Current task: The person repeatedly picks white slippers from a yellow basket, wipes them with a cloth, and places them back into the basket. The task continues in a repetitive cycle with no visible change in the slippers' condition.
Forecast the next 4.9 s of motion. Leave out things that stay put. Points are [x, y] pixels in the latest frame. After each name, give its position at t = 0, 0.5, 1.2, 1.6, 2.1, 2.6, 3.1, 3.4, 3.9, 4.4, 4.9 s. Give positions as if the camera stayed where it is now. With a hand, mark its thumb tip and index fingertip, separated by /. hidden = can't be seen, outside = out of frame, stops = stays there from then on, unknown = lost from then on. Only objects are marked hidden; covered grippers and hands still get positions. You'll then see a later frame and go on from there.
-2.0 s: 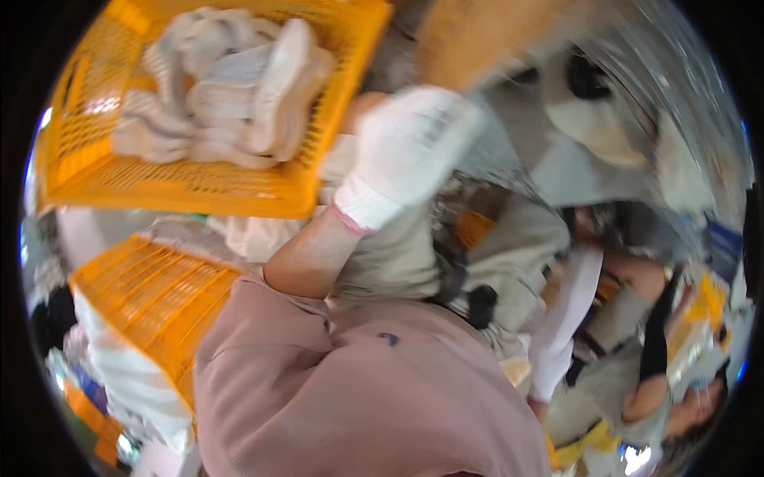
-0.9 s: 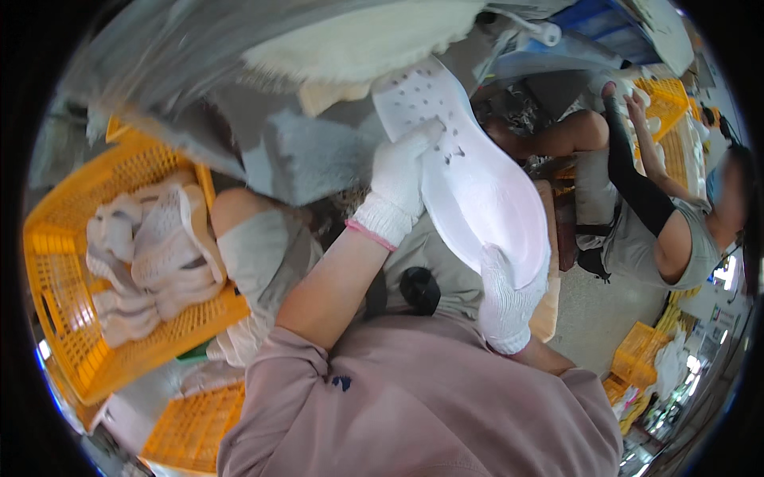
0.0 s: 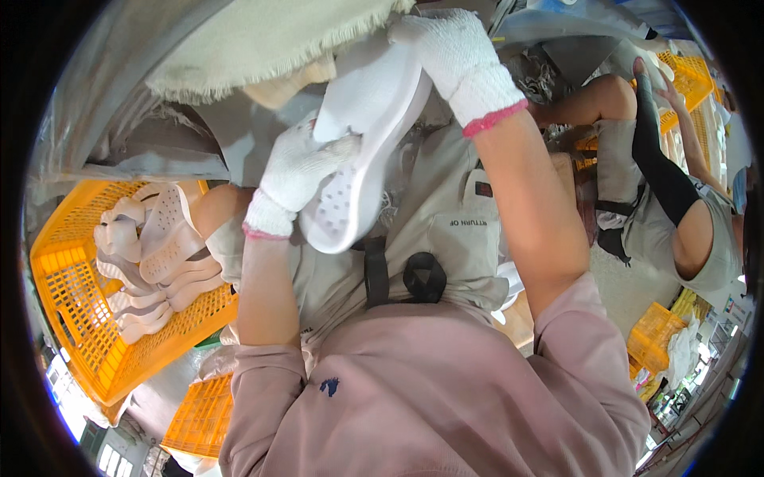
white perforated slipper sole: [364, 137] [437, 42] [413, 78] [333, 128] [321, 105] [321, 171] [314, 129] [318, 110] [327, 128] [380, 168] hidden
left hand: [355, 135]/[354, 119] [403, 36]/[409, 43] [390, 63]/[415, 60] [309, 72]/[337, 63] [353, 86]/[337, 68] [307, 64]/[339, 57] [286, 65]/[322, 53] [323, 84]/[347, 70] [321, 83]/[346, 69] [311, 79]/[342, 63] [196, 216]/[185, 217]
right hand: [402, 42]/[402, 38] [443, 97]/[510, 43] [452, 142]/[424, 111] [350, 159]/[335, 122] [303, 114]/[333, 108] [302, 183]/[301, 138] [329, 153]/[338, 116] [316, 150]/[335, 112] [348, 185]/[354, 155] [459, 217]/[462, 179] [523, 234]/[523, 219]

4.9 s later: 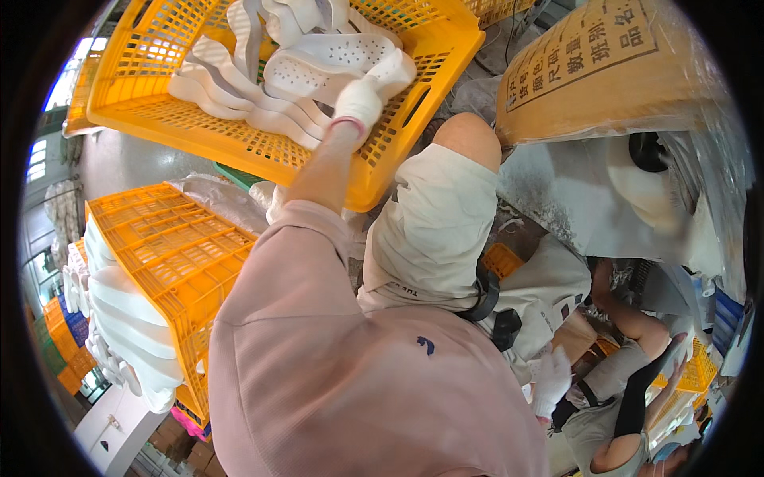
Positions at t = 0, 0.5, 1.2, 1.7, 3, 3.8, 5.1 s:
white perforated slipper sole: [382, 83] [592, 296] [617, 200] [592, 250] [619, 245] [595, 198] [579, 232]
left hand: [382, 88]/[368, 75] [566, 280]/[558, 239] [581, 159]/[574, 143] [606, 247]/[612, 225] [630, 221]/[620, 213] [600, 168]/[599, 180] [600, 162]/[614, 176]
right hand: [546, 356]/[553, 347] [595, 338]/[600, 316] [638, 228]/[641, 223] [636, 221]/[640, 210] [614, 270]/[627, 250] [590, 208]/[599, 202] [552, 262]/[589, 249]

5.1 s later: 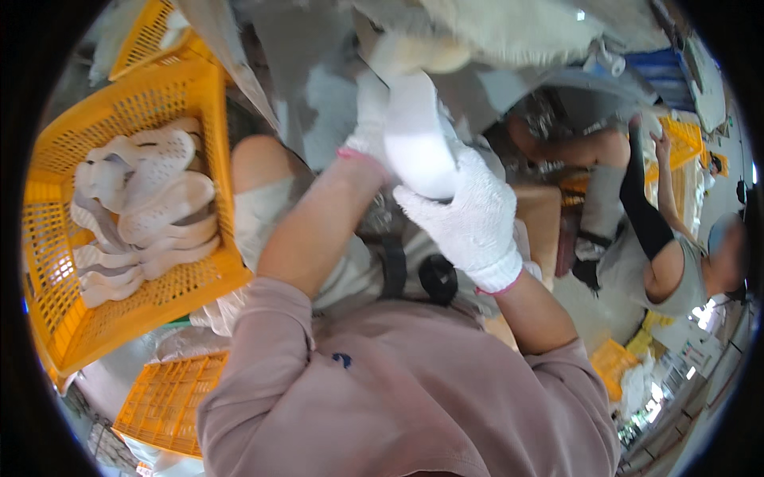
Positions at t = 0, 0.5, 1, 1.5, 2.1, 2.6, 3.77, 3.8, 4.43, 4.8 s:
white perforated slipper sole: [417, 137] [403, 91] [411, 130] [472, 194] [406, 158] hidden hidden hidden hidden hidden
white perforated slipper sole: [167, 206] [167, 206] [167, 206] [167, 206] [167, 206] [161, 210] [510, 122] [498, 104] [410, 133] [488, 121]
left hand: [387, 58]/[416, 56] [360, 70]/[386, 67] [369, 71]/[402, 63] [413, 98]/[457, 126] [392, 137]/[402, 129] [130, 199]/[125, 211] [472, 68]/[484, 68] [459, 60]/[470, 62] [415, 132]/[406, 106] [478, 87]/[469, 84]
right hand: [404, 191]/[433, 146] [381, 117]/[397, 104] [391, 180]/[401, 112] [515, 202]/[513, 169] [422, 189]/[421, 154] [552, 277]/[550, 269] [522, 181]/[534, 152] [520, 160]/[527, 135] [478, 62]/[473, 57] [513, 134]/[521, 98]

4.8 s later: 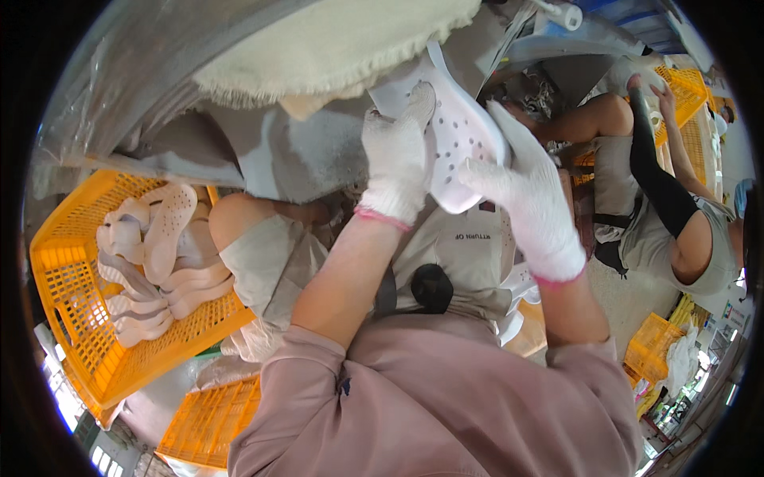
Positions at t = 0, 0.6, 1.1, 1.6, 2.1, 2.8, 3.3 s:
white perforated slipper sole: [448, 125] [390, 157] [389, 177] [357, 114] [358, 121] [386, 185] [344, 131]
left hand: [423, 93]/[419, 90] [390, 120]/[384, 122] [333, 108]/[378, 90] [328, 104]/[351, 96] [374, 107]/[369, 97] [335, 95]/[367, 84] [318, 97]/[345, 85]
right hand: [452, 142]/[468, 93] [408, 71]/[411, 49] [408, 211]/[385, 172] [345, 146]/[346, 131] [347, 139]/[344, 117] [365, 269]/[388, 193] [324, 181]/[346, 144]

